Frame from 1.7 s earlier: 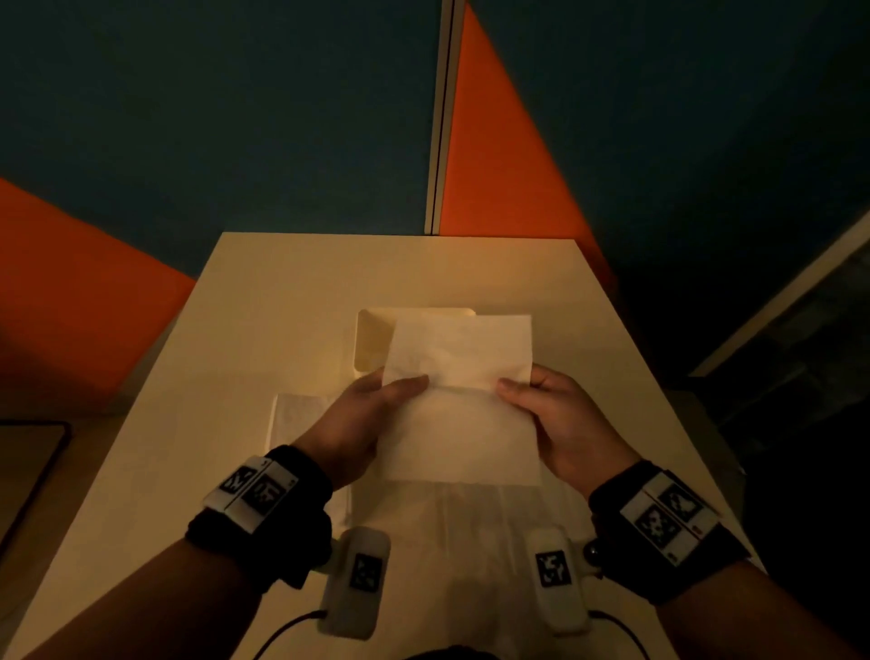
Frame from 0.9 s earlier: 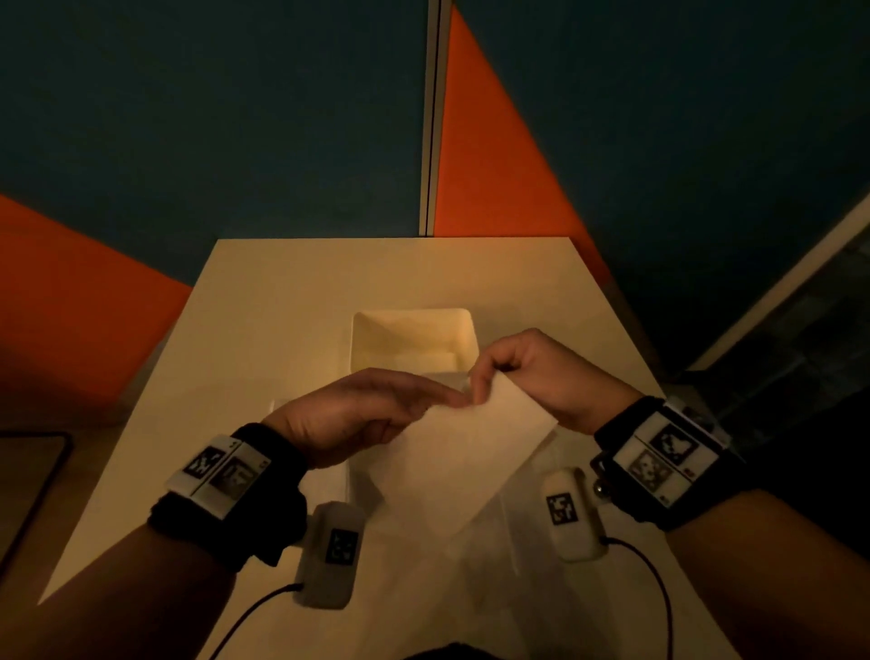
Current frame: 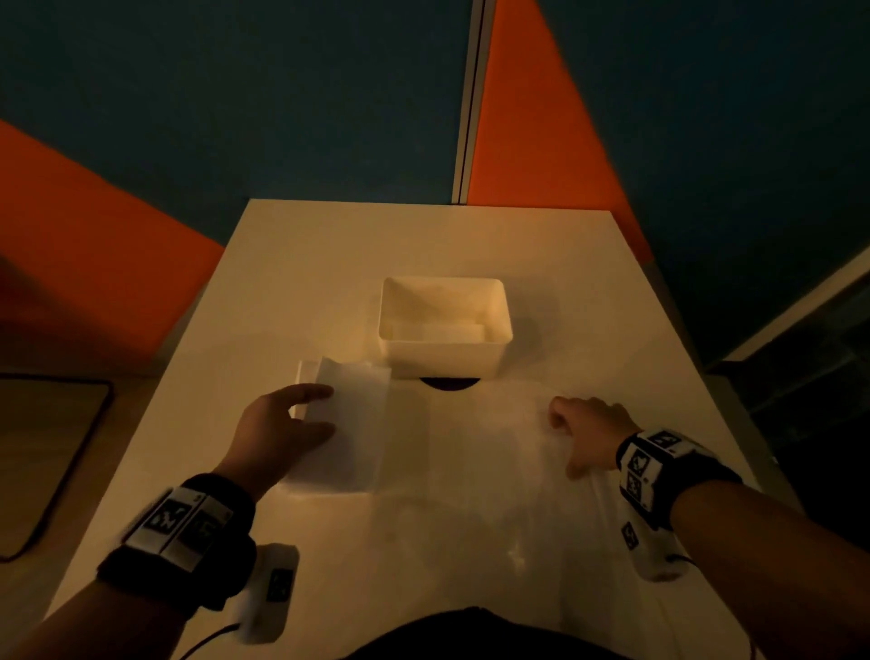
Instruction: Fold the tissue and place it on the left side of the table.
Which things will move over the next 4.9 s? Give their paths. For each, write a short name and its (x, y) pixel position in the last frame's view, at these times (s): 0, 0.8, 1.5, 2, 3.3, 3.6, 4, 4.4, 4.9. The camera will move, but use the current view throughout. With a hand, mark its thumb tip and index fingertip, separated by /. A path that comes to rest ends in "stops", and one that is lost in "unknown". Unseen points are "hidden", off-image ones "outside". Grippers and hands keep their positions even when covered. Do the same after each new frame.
white tissue sheet: (340, 425) (334, 426) (330, 380) (330, 380) hidden hidden hidden hidden hidden
white tissue sheet: (523, 449) (528, 444) (524, 367) (516, 375) (352, 412) (345, 413) (341, 413) (337, 399) (337, 399)
white tissue sheet: hidden hidden hidden hidden (480, 438) (480, 438) (497, 452) (520, 445) (526, 373)
left hand: (330, 423)/(334, 390) (325, 433)/(319, 396) (483, 354)/(497, 360) (461, 352)/(479, 344) (340, 419)/(344, 388) (331, 428)/(335, 393) (327, 438)/(328, 398) (324, 433)/(321, 386) (436, 352)/(446, 377)
right hand: (565, 474)/(555, 428) (567, 466)/(565, 453) (545, 335)/(538, 320) (547, 357)/(538, 333) (517, 460)/(515, 401) (518, 460)/(519, 412) (520, 458)/(519, 411) (533, 420)/(534, 416) (546, 328)/(535, 318)

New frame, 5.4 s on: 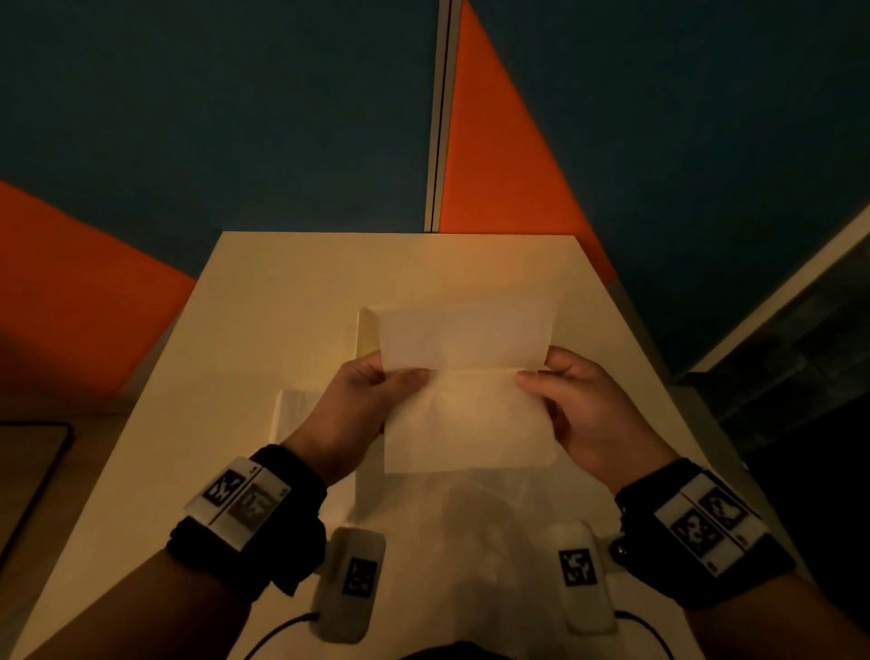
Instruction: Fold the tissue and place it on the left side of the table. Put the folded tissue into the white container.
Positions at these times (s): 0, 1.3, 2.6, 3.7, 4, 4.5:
white tissue sheet: (469, 385) (315, 456) (292, 403) stops
white tissue sheet: hidden (463, 483) (478, 476) (459, 398) (469, 395) (480, 454)
left hand: (424, 372)/(441, 364) (302, 455)/(309, 424) (295, 455)/(297, 421) (420, 370)/(433, 359) (407, 387)/(433, 376) (457, 425)/(481, 410)
right hand: (515, 374)/(498, 348) (502, 482)/(486, 436) (504, 459)/(516, 459) (519, 367)/(505, 351) (522, 372)/(510, 359) (514, 392)/(513, 402)

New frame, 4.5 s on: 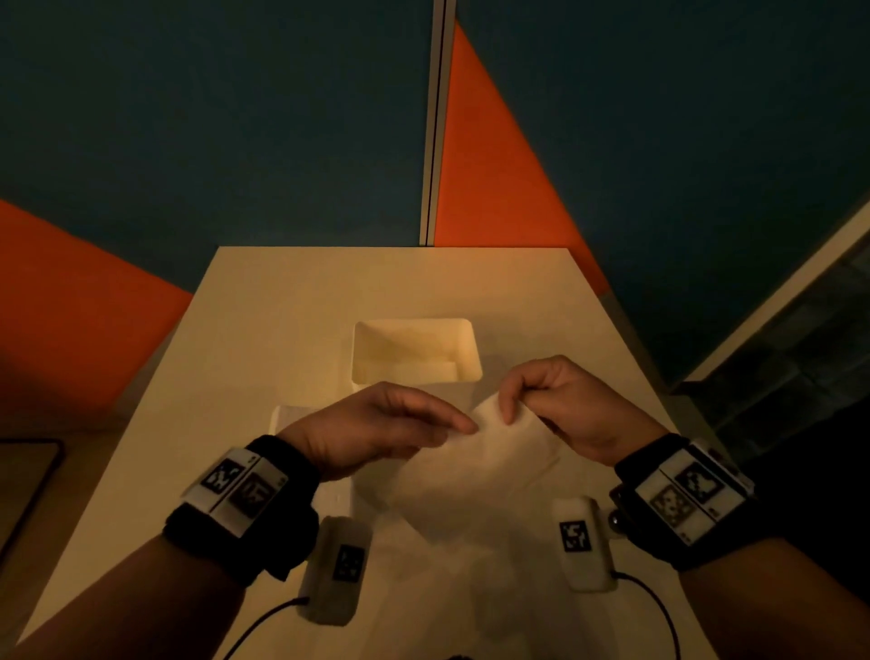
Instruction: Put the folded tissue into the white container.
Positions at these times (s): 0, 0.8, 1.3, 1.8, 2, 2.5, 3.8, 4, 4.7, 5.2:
white tissue sheet: (476, 469) (341, 460) (309, 472) hidden hidden hidden hidden hidden hidden hidden
bundle of folded white tissues: hidden (258, 499) (258, 499) (302, 469) (345, 463) (402, 463) (408, 423) (413, 426) (404, 389) (414, 375)
flat white tissue pack: (307, 489) (307, 489) (307, 489) (340, 532) (382, 528) (424, 527) (422, 489) stops
left hand: (452, 441)/(476, 425) (313, 441)/(325, 418) (285, 459)/(278, 421) (326, 451)/(338, 457) (378, 449)/(382, 438) (417, 451)/(423, 443) (427, 406)/(424, 402) (426, 412)/(413, 398) (388, 377)/(377, 355) (397, 395)/(362, 339)
right hand: (509, 407)/(507, 418) (366, 427)/(371, 398) (333, 434)/(357, 414) (331, 453)/(330, 454) (381, 445)/(376, 446) (417, 447)/(412, 442) (426, 393)/(423, 392) (433, 400)/(436, 383) (464, 396)/(453, 376) (473, 387)/(494, 348)

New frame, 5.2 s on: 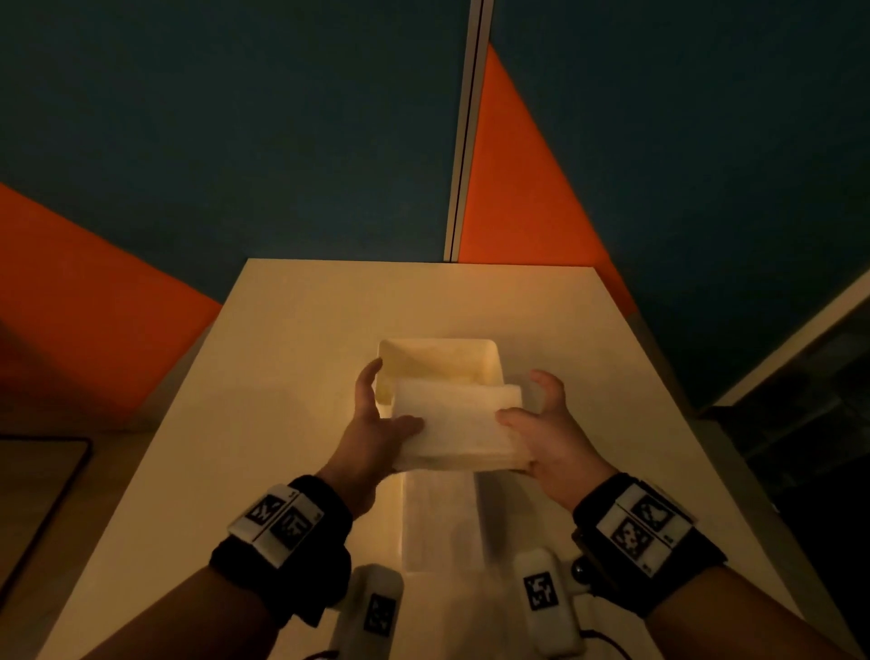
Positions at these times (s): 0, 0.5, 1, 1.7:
bundle of folded white tissues: (458, 425) (439, 367) (438, 370) (431, 379)
left hand: (422, 419)/(388, 361) (418, 376)/(412, 365) (428, 385)/(417, 371) (423, 396)/(416, 397)
right hand: (500, 414)/(521, 373) (468, 373)/(463, 360) (459, 376)/(458, 376) (450, 389)/(459, 401)

